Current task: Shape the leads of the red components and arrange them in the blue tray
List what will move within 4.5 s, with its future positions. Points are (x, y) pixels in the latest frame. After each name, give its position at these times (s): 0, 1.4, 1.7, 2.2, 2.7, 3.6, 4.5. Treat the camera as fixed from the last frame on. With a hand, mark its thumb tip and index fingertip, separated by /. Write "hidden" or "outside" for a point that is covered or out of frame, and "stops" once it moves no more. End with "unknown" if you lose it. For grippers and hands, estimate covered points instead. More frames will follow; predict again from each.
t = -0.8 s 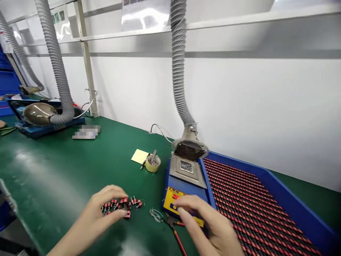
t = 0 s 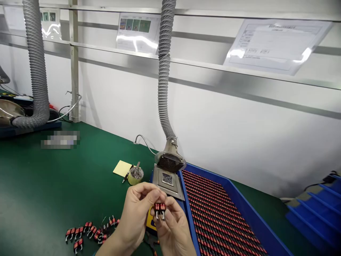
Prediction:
red and black coil component with wire leads: (160, 208) (165, 215) (165, 214) (157, 207) (155, 206) (154, 205) (156, 209)
left hand: (159, 186)/(160, 192) (172, 223)/(176, 194) (172, 218)/(177, 196) (170, 206)/(173, 213) (171, 206)/(169, 218) (169, 202)/(169, 214) (168, 207)/(170, 219)
right hand: (165, 209)/(165, 205) (173, 208)/(169, 212) (174, 206)/(171, 215) (173, 206)/(170, 210) (170, 206)/(169, 211) (170, 207)/(168, 212) (173, 211)/(166, 206)

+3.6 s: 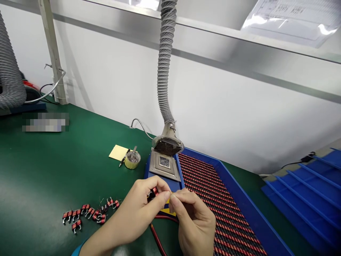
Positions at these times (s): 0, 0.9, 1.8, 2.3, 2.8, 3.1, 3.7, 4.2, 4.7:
red and black coil component with wire leads: (153, 193) (156, 197) (157, 200) (157, 204) (157, 206) (158, 206) (160, 207) (158, 206) (158, 204)
left hand: (171, 190)/(171, 202) (170, 195)/(171, 206) (168, 196)/(172, 206) (170, 200)/(175, 210) (170, 199)/(176, 210) (172, 201)/(176, 210) (172, 199)/(177, 209) (173, 200)/(177, 209) (173, 199)/(176, 212)
right hand: (171, 194)/(170, 200) (174, 198)/(167, 194) (175, 199)/(171, 198) (177, 203)/(176, 202) (179, 204)/(177, 202) (184, 195)/(180, 220) (178, 202)/(175, 204) (178, 202)/(176, 200) (178, 204)/(177, 200)

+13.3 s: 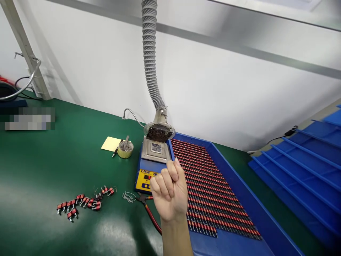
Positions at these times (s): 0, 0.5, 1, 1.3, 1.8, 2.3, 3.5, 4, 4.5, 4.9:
red and black coil component with wire leads: (62, 207) (62, 207) (53, 208) (110, 178) (144, 168) (145, 166) (143, 178) (141, 176) (133, 170) (131, 172)
right hand: (174, 157)/(174, 181) (181, 157)/(181, 180) (183, 160)/(177, 185) (137, 175)/(135, 179) (147, 168)/(152, 166) (148, 168)/(150, 163) (152, 170)/(148, 173) (153, 167)/(151, 178) (151, 169)/(148, 174) (148, 169)/(148, 173)

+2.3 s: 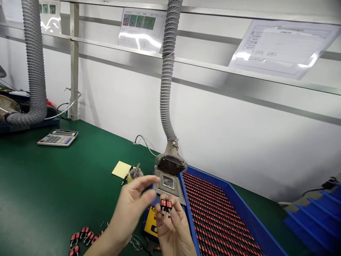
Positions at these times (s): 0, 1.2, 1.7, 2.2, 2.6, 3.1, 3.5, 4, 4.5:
red and black coil component with wire leads: (166, 206) (165, 219) (163, 217) (154, 208) (152, 209) (151, 206) (151, 207) (151, 210) (153, 216)
left hand: (157, 189)/(156, 180) (174, 225)/(175, 197) (171, 221)/(177, 198) (169, 207)/(168, 216) (168, 208)/(167, 219) (167, 205)/(167, 216) (167, 204)/(166, 216) (168, 208)/(168, 220) (167, 213)/(170, 224)
right hand: (169, 209)/(169, 202) (174, 212)/(169, 215) (174, 209)/(172, 222) (171, 210)/(168, 216) (168, 209)/(168, 214) (170, 212)/(171, 206) (170, 211)/(169, 208) (173, 217)/(169, 207) (184, 215)/(178, 219)

